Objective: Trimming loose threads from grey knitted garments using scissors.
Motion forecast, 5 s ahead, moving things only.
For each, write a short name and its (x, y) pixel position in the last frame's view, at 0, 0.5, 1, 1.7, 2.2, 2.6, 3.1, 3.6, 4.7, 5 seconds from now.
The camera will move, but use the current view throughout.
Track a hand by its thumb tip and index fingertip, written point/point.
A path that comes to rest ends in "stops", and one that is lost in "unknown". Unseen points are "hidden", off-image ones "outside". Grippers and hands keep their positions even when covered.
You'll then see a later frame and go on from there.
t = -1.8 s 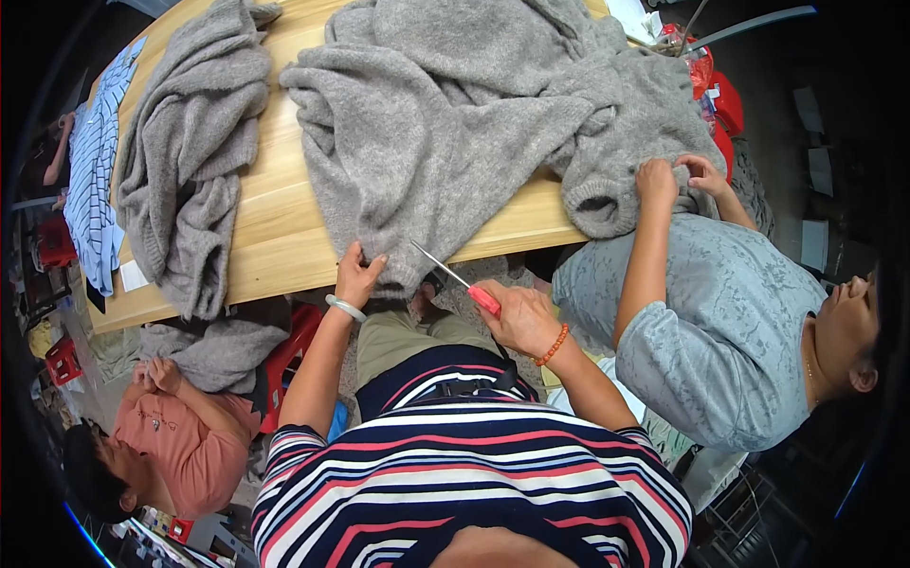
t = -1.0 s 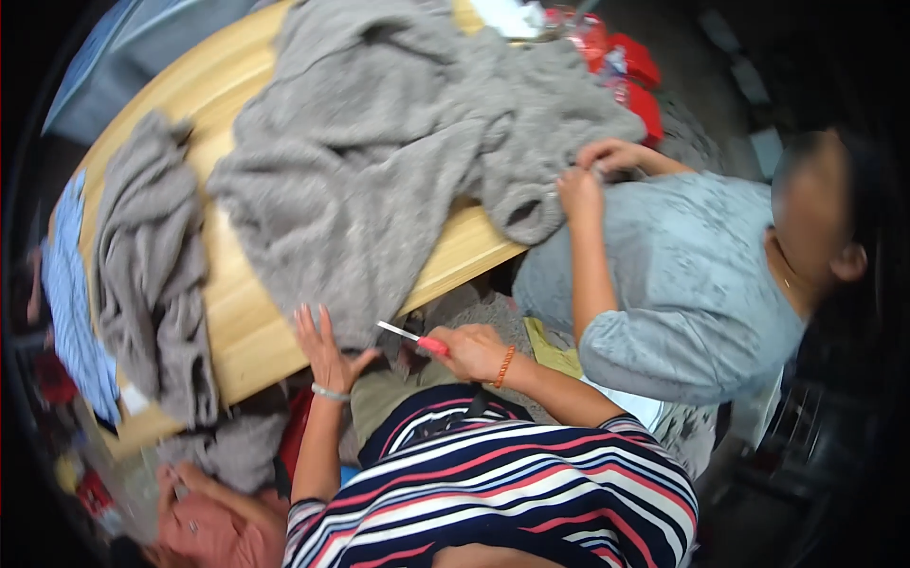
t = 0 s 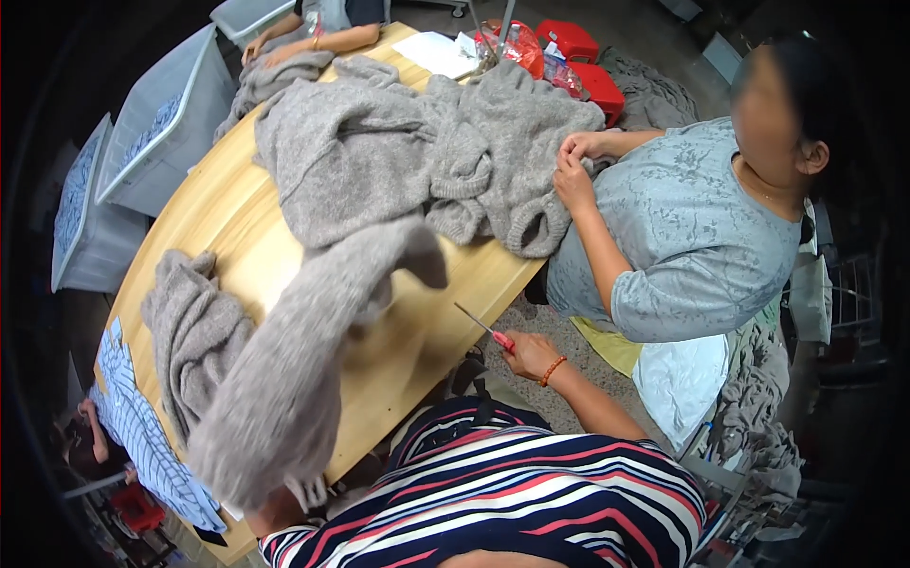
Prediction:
red-handled metal trimming tool: (488, 329) (498, 316) (513, 313) (511, 326) (476, 334) (481, 350) (468, 317) (408, 322) (404, 306) (378, 289)
grey knitted sweater: (291, 362) (433, 126) outside hidden hidden hidden hidden hidden hidden hidden
grey knitted cardigan: (348, 159) (348, 159) (348, 159) (341, 189) (330, 290) (319, 284) (317, 286) (320, 297) (313, 294) (311, 290)
left hand: (283, 388)/(258, 353) (426, 52)/(421, 8) (534, 36)/(531, 27) (341, 199)/(324, 171) (299, 330)/(288, 291) (384, 289)/(353, 254) (343, 296)/(340, 287) (343, 312)/(338, 307) (320, 276)/(315, 276) (322, 276)/(318, 275)
right hand: (503, 352)/(508, 342) (513, 336)/(515, 328) (525, 334)/(528, 325) (526, 344)/(528, 338) (492, 348)/(495, 339) (497, 368)/(497, 357) (487, 335)/(483, 324) (437, 332)/(437, 322) (430, 319)/(428, 309) (404, 304)/(407, 293)

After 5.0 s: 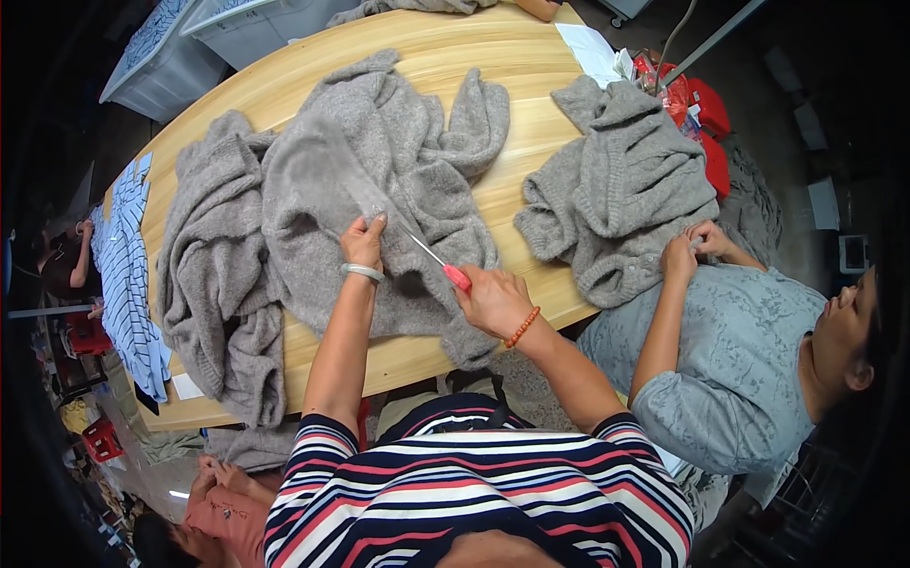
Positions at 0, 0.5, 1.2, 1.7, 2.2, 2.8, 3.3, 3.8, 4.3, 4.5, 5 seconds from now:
red-handled metal trimming tool: (441, 263) (426, 265) (421, 262) (432, 276) (471, 284) (482, 291) (464, 311) (485, 261) (443, 269) stops
grey knitted cardigan: (370, 227) (365, 230) (363, 227) (364, 230) (379, 235) (345, 246) (357, 235) (344, 239) (332, 231) (360, 211) (360, 201)
left hand: (384, 215)/(381, 212) (376, 225)/(374, 219) (376, 233)/(367, 216) (375, 234)/(370, 215) (361, 261)/(360, 255) (392, 300)/(380, 293) (359, 260)/(358, 260) (240, 254)/(254, 217) (318, 207)/(306, 204) (364, 205)/(335, 202) (350, 221)/(344, 207)
right hand: (460, 292)/(467, 282) (445, 293)/(456, 284) (440, 289)/(447, 279) (451, 298)/(463, 293) (485, 310)/(485, 294) (494, 319)/(495, 301) (484, 336)/(485, 321) (494, 295)/(493, 276) (461, 295)/(461, 278) (455, 290)/(456, 275) (463, 290)/(465, 277)

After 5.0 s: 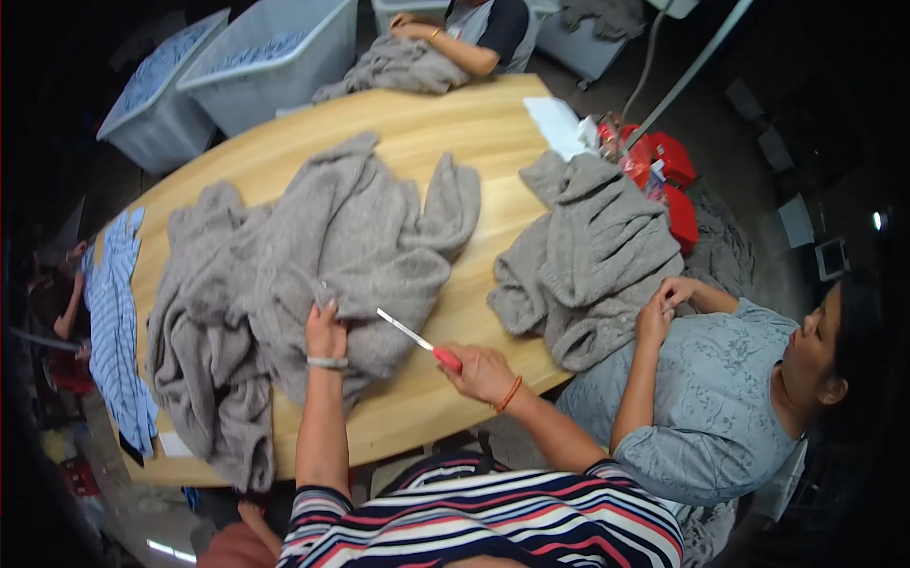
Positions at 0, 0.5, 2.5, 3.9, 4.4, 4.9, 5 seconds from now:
red-handled metal trimming tool: (425, 344) (420, 343) (390, 353) (491, 354) (493, 337) (468, 347) (467, 345)
grey knitted cardigan: (341, 284) (325, 310) (329, 302) (346, 327) (240, 278) (187, 321) (202, 330)
left hand: (332, 302)/(326, 288) (326, 314)/(323, 300) (304, 321)/(308, 306) (337, 370)/(318, 339) (55, 285)/(36, 270) (198, 402)/(177, 398) (268, 387)/(233, 372)
right hand: (441, 367)/(442, 355) (438, 367)/(443, 357) (412, 371)/(419, 364) (497, 381)/(499, 368) (500, 367)/(502, 352) (481, 375)/(485, 361) (478, 372)/(483, 360)

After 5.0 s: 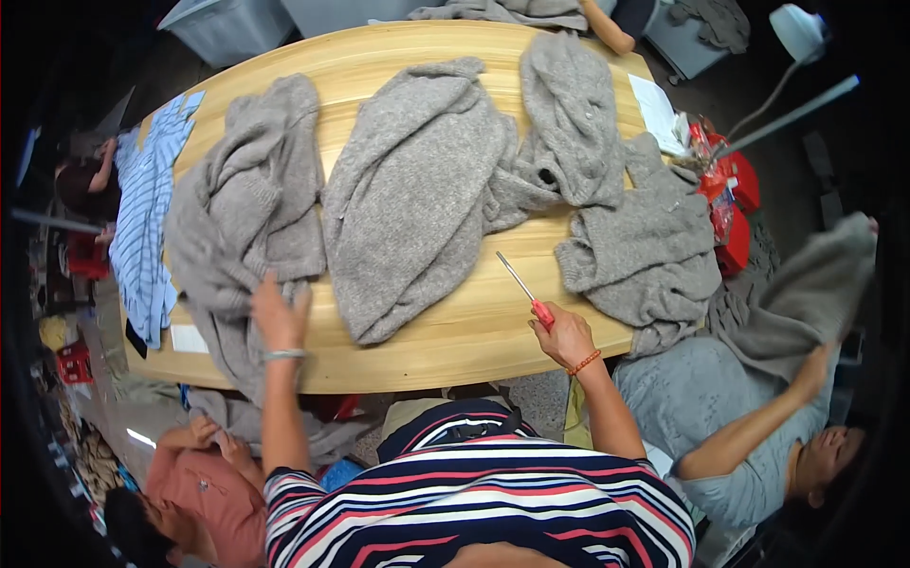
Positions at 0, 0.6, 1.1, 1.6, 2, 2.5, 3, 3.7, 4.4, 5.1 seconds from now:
red-handled metal trimming tool: (528, 293) (553, 292) (532, 292) (496, 336) (493, 318) (487, 313) (498, 290) (483, 287) (485, 261) (495, 289)
left hand: (301, 295)/(266, 275) (466, 316)/(469, 298) (451, 270)/(438, 247) (428, 273)/(425, 270) (437, 256)/(431, 242) (424, 263)/(421, 250) (440, 233)/(437, 228) (434, 241)/(431, 237) (436, 207)/(433, 198) (438, 243)/(438, 239)
right hand: (533, 321)/(538, 311) (548, 324)/(553, 311) (535, 322)/(540, 311) (509, 358)/(514, 347) (508, 344)/(513, 333) (503, 337)/(510, 331) (510, 321)/(516, 310) (496, 318)/(502, 308) (500, 289)/(507, 285) (508, 318)/(514, 312)

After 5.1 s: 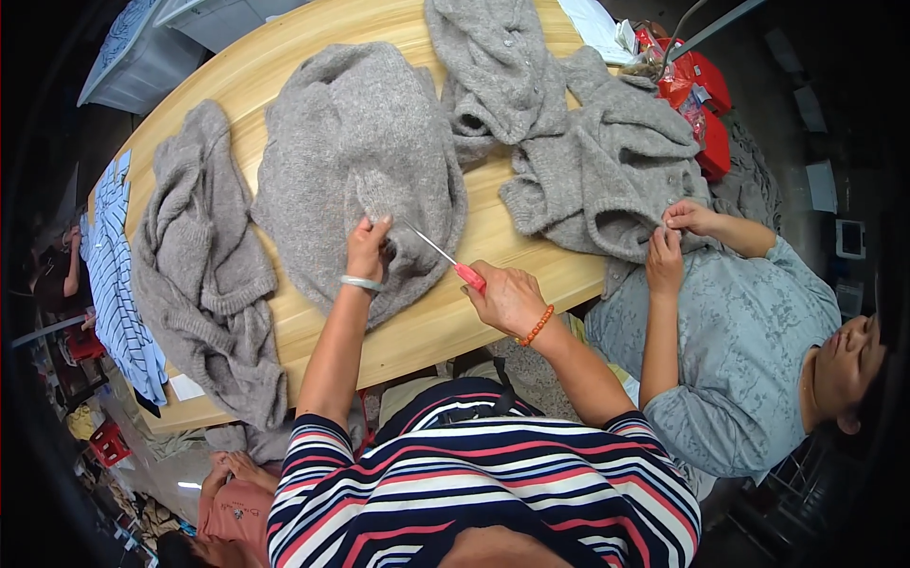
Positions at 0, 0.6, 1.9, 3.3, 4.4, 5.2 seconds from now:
red-handled metal trimming tool: (451, 260) (476, 270) (504, 241) (531, 252) (539, 274) (525, 270)
grey knitted cardigan: (361, 177) (370, 189) (379, 189) (389, 191) (367, 195) (376, 195)
left hand: (386, 221)/(386, 217) (475, 299)/(469, 305) (395, 279)/(410, 265) (410, 305)/(403, 303) (426, 293)/(418, 281) (352, 59)/(325, 27)
right hand: (470, 289)/(477, 280) (493, 305)/(491, 288) (509, 276)/(513, 260) (532, 289)/(537, 274) (542, 307)/(547, 292) (531, 303)/(534, 290)

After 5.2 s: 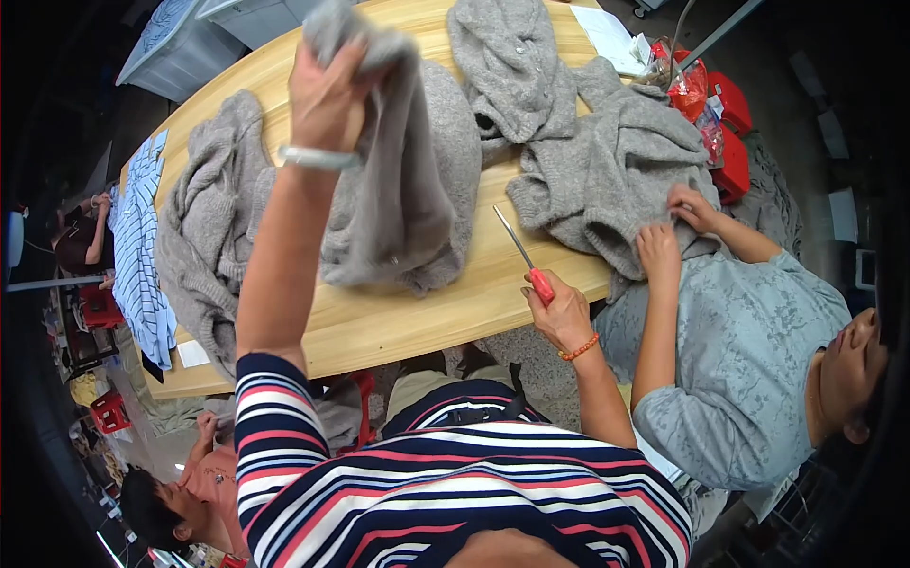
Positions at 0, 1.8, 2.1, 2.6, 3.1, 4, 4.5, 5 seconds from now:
red-handled metal trimming tool: (526, 260) (491, 231) (459, 220) (454, 238) (461, 205) (459, 225) (455, 266) (436, 241)
grey knitted cardigan: (391, 177) (426, 174) (426, 174) (391, 171) (395, 159) (396, 164) (389, 171) (397, 172)
left hand: (369, 47)/(350, 22) (192, 557)/outside (273, 291)/(259, 258) (407, 202)/(411, 171) (417, 134)/(426, 110) (404, 180)/(414, 154) (399, 250)/(390, 214) (389, 136)/(382, 132)
right hand: (530, 293)/(535, 281) (496, 264)/(508, 260) (474, 251)/(489, 246) (469, 269)/(483, 264) (473, 234)/(483, 225) (477, 255)/(492, 253) (464, 294)/(476, 282) (448, 275)/(459, 266)

